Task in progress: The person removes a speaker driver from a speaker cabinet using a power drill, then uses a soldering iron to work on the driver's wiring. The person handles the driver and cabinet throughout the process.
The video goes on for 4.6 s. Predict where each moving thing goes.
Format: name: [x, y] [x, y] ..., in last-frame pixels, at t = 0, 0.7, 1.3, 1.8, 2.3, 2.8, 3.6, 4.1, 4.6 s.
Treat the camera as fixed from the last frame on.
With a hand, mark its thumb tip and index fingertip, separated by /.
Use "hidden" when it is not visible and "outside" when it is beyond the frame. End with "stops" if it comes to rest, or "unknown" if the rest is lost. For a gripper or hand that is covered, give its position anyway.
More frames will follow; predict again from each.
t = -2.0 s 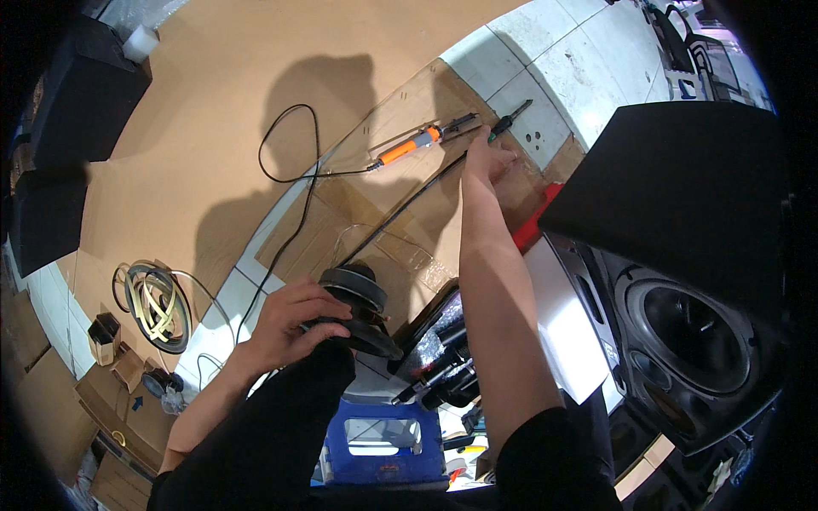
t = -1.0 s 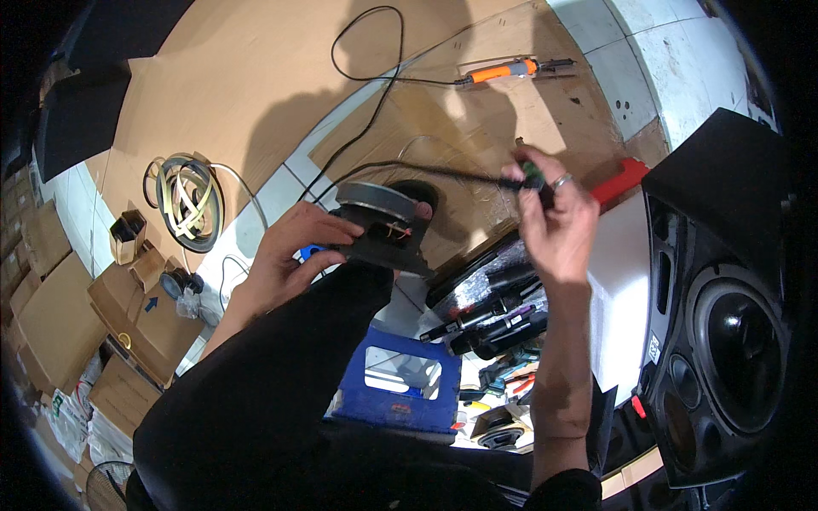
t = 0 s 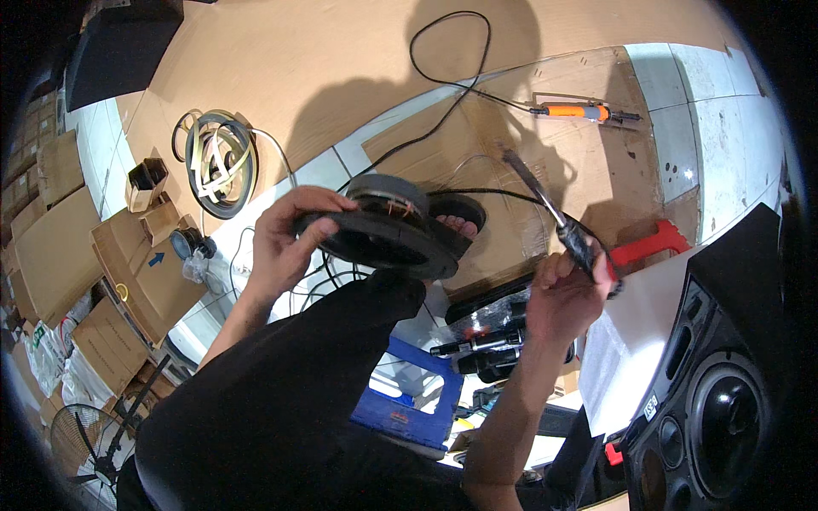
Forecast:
round black speaker driver: [381, 230] [355, 154] [354, 151] [353, 148] stops
green and black soldering iron: [570, 238] [490, 172] [481, 165] [470, 167] [463, 164] [460, 165] [459, 160] stops
left hand: [335, 226]/[334, 212] [326, 144]/[329, 133] [324, 131]/[330, 120] [317, 127]/[324, 114] [311, 121]/[315, 109] [308, 115]/[312, 107] stops
right hand: [609, 255]/[584, 250] [522, 174]/[503, 164] [512, 167]/[496, 158] [490, 174]/[481, 157] [486, 172]/[470, 157] [478, 176]/[468, 157] [487, 162]/[465, 153] [486, 159]/[468, 148] [481, 162]/[472, 146]

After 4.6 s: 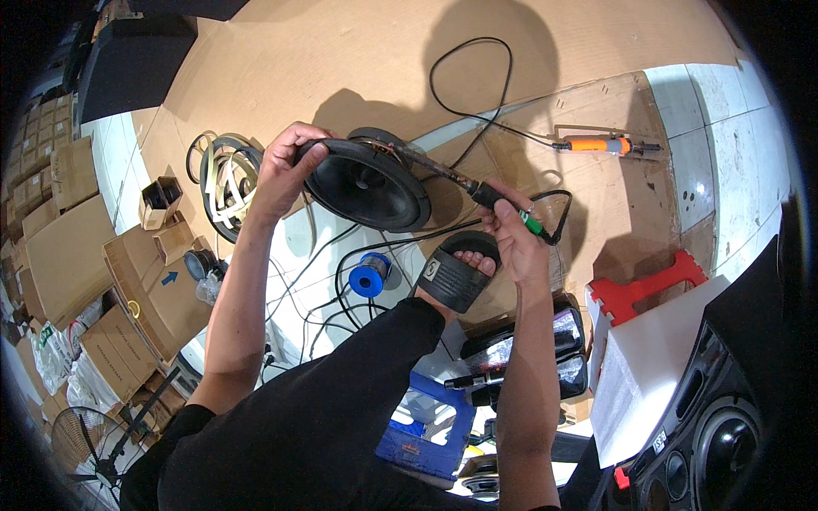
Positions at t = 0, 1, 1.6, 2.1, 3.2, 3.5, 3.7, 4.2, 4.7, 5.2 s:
round black speaker driver: [366, 181] [367, 180] [366, 180] [365, 182] [367, 182] [366, 183] [366, 183] [374, 186] [392, 184] [392, 180]
green and black soldering iron: [483, 193] [484, 187] [482, 191] [481, 190] [487, 180] [486, 185] [485, 185] [511, 170] [534, 149] [536, 149]
left hand: [324, 148]/[327, 138] [324, 145]/[327, 135] [323, 145]/[325, 138] [324, 144]/[320, 142] [328, 146]/[323, 145] [328, 145]/[322, 144] [329, 143]/[323, 143] [353, 138]/[347, 137] [363, 133]/[352, 139] [365, 120]/[351, 127]
right hand: [501, 200]/[492, 183] [502, 183]/[496, 191] [504, 186]/[499, 200] [509, 182]/[485, 177] [514, 167]/[489, 166] [503, 180]/[489, 168] [487, 189]/[490, 171] [515, 174]/[512, 162] [543, 153]/[532, 143] [544, 151]/[535, 141]

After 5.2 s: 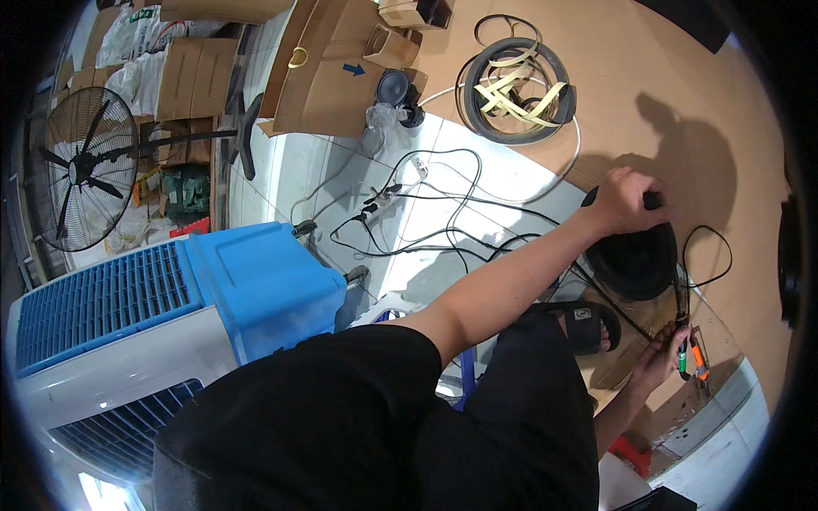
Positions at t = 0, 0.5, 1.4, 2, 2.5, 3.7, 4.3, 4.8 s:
round black speaker driver: [631, 249] [641, 223] [642, 216] [642, 216] [642, 216] [642, 216] [626, 202] [623, 199]
green and black soldering iron: [683, 324] [700, 376] [662, 435] [653, 442] [649, 434] [660, 445] outside outside
white power strip: [392, 190] [392, 190] [392, 190] [392, 193] [387, 194] hidden [395, 218] [395, 218]
loose black power cord: [478, 172] [478, 172] [495, 167] [502, 172] [502, 172] hidden hidden hidden
left hand: [671, 216]/[656, 200] [664, 169]/[655, 163] [370, 150]/[367, 152] [356, 220]/[353, 221] [353, 214]/[351, 214] [445, 193]/[444, 178] [609, 147]/[601, 124] [658, 142]/[645, 143]
right hand: [685, 332]/[685, 319] [696, 391]/[704, 376] [658, 451]/[664, 439] [650, 455]/[656, 441] [649, 449]/[649, 433] [653, 452]/[638, 441] outside outside

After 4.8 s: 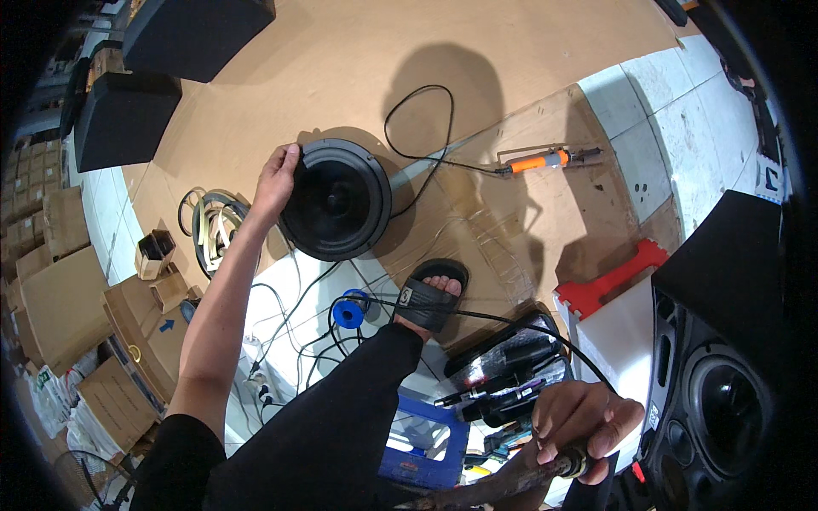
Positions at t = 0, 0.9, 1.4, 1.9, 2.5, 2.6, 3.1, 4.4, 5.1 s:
green and black soldering iron: [571, 461] [581, 445] [571, 372] [620, 219] [618, 207] [615, 205] stops
left hand: [292, 145]/[300, 152] [292, 152]/[297, 174] [282, 155]/[297, 166] [354, 254]/[352, 236] [409, 282]/[409, 273] [404, 275]/[404, 266] [380, 318]/[378, 299] [364, 343]/[357, 339] [334, 374]/[326, 352]
right hand: [586, 480]/[597, 435] [616, 444]/[597, 413] [612, 371]/[590, 351] [630, 239]/[625, 227] [622, 223]/[624, 197] [619, 222]/[620, 193] [521, 297]/[507, 295] [571, 503]/[578, 497] [573, 499]/[579, 494]

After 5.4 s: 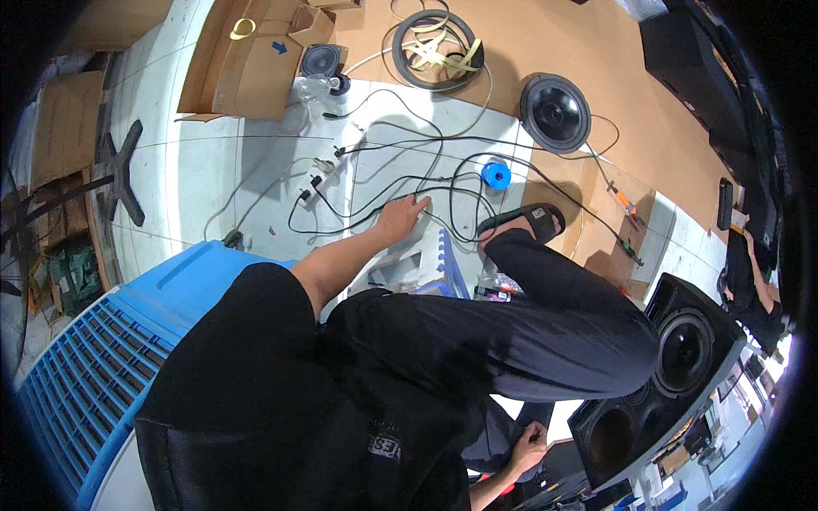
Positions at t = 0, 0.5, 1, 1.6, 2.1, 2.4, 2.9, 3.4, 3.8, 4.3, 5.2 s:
loose black power cord: [441, 141] [447, 137] [451, 121] [431, 119] stops
left hand: [412, 219]/[419, 206] [426, 125]/[411, 137] [389, 153]/[394, 146] [294, 224]/[279, 230] [304, 197]/[294, 196] [300, 195]/[294, 195] [297, 195]/[294, 198] [297, 194]/[289, 197] [296, 203]/[294, 204] [297, 202]/[297, 203] [299, 194]/[288, 189]

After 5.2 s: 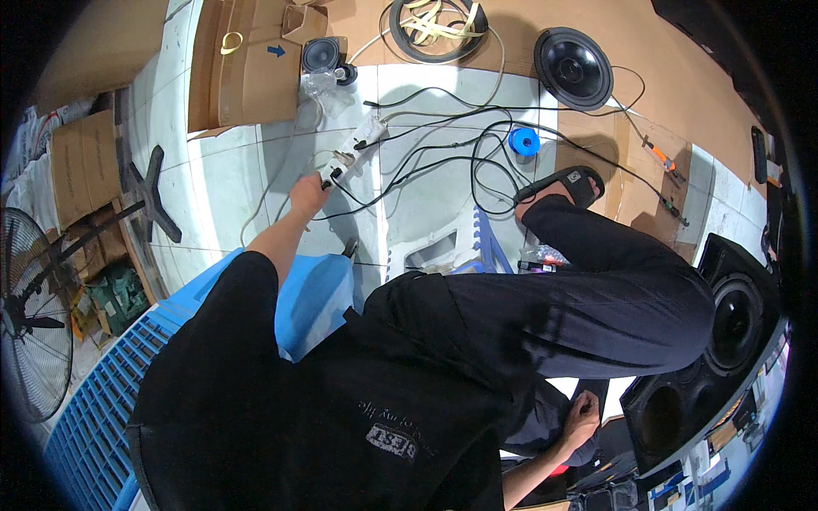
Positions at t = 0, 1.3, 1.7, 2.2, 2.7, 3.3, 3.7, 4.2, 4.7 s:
white power strip: [350, 152] [348, 142] [346, 142] [348, 141] [334, 153] [334, 153] [334, 153] hidden hidden
left hand: [328, 189]/[317, 185] [324, 174]/[316, 169] [322, 176]/[314, 168] [332, 164]/[328, 162] [314, 173]/[305, 171] [367, 137]/[348, 119] [681, 306]/[685, 285] [587, 341]/[586, 334] outside
right hand: [586, 395]/[588, 394] [584, 391]/[586, 390] [582, 392]/[586, 391] [582, 393]/[585, 391] [578, 392]/[582, 390] [571, 368]/[577, 357] [578, 306]/[580, 302] [554, 291]/[553, 284] [576, 280]/[575, 267]

